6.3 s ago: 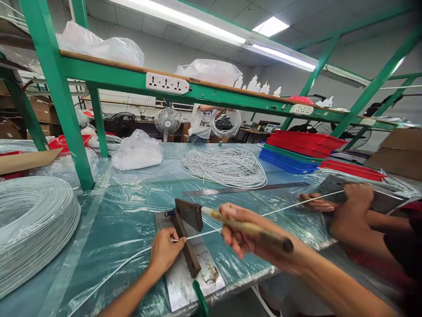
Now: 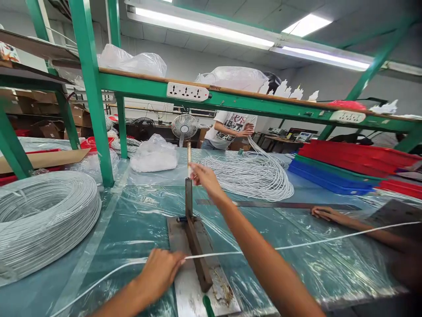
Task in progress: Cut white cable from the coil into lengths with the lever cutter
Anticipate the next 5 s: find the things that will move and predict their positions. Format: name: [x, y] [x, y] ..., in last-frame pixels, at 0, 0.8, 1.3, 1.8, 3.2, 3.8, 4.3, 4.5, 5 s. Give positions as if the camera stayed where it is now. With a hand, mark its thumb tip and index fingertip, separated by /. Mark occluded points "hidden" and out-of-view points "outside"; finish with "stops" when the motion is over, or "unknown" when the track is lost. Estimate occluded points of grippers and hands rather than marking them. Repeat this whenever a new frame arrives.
cutter lever with wooden handle: [189, 168] [206, 167] [229, 199] [241, 254] [238, 280] [236, 302] [227, 198] [202, 166] [192, 166]
white cable: [189, 257] [197, 252] [197, 252] [200, 247] [200, 246] [197, 246] [190, 239] [193, 246] [179, 230]
left hand: [180, 258]/[185, 262] [192, 250]/[194, 254] [197, 252]/[193, 261] [197, 245]/[187, 250] [199, 244]/[185, 248] [198, 242]/[186, 246] [191, 238]/[187, 253] [195, 245]/[189, 265] [181, 232]/[180, 253]
right hand: [193, 168]/[186, 173] [216, 150]/[201, 160] [228, 185]/[224, 195] [243, 252]/[230, 235] [236, 303]/[228, 285] outside/[224, 307] [241, 183]/[228, 191] [210, 148]/[198, 156] [188, 168]/[185, 164]

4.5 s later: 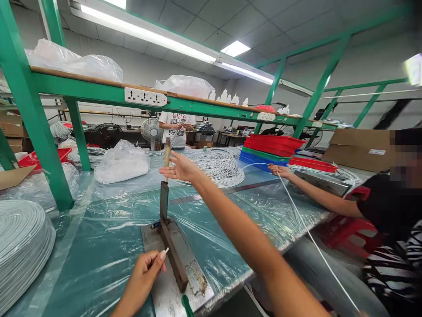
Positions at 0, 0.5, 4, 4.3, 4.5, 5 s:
cutter lever with wooden handle: [166, 170] [158, 170] stops
white cable: [165, 252] [147, 240] [162, 269] [207, 246] [165, 259] [165, 257]
left hand: [166, 250]/[163, 273] [148, 242]/[150, 264] [161, 278]/[165, 258] [164, 261]/[159, 275] [163, 260]/[161, 272] [165, 256]/[161, 266]
right hand: [172, 152]/[163, 160] [155, 173]/[152, 170] unknown

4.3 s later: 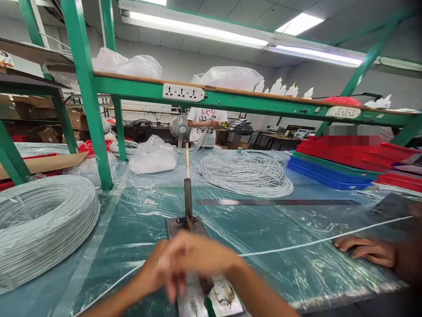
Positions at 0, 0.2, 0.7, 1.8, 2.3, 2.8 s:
cutter lever with wooden handle: [188, 168] [188, 168] [189, 168] [237, 278] [232, 306] [231, 215]
white cable: [241, 255] [191, 255] [191, 252] [198, 248] [194, 248] [178, 251]
left hand: [191, 256]/[185, 268] [189, 254]/[186, 265] [192, 251]/[187, 259] [194, 246]/[182, 253] [192, 246]/[179, 252] [186, 256]/[184, 255]
right hand: [155, 256]/[150, 271] [194, 157]/[190, 159] [190, 147]/[184, 156] [234, 297]/[242, 306] outside [259, 194]/[228, 208]

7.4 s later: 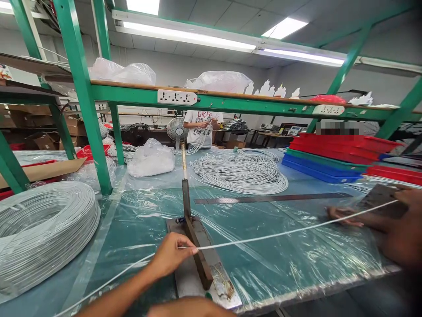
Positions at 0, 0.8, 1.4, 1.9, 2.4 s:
cutter lever with wooden handle: [185, 169] [189, 166] [230, 255] [233, 274] hidden
white cable: [198, 248] [200, 247] [197, 247] [198, 247] [172, 230]
left hand: [196, 248]/[196, 253] [199, 244]/[187, 252] [195, 245]/[186, 251] [196, 245]/[185, 251] [177, 227]/[170, 238]
right hand: outside [194, 148]/[184, 158] [239, 270]/[229, 249] [235, 305]/[233, 296] unknown

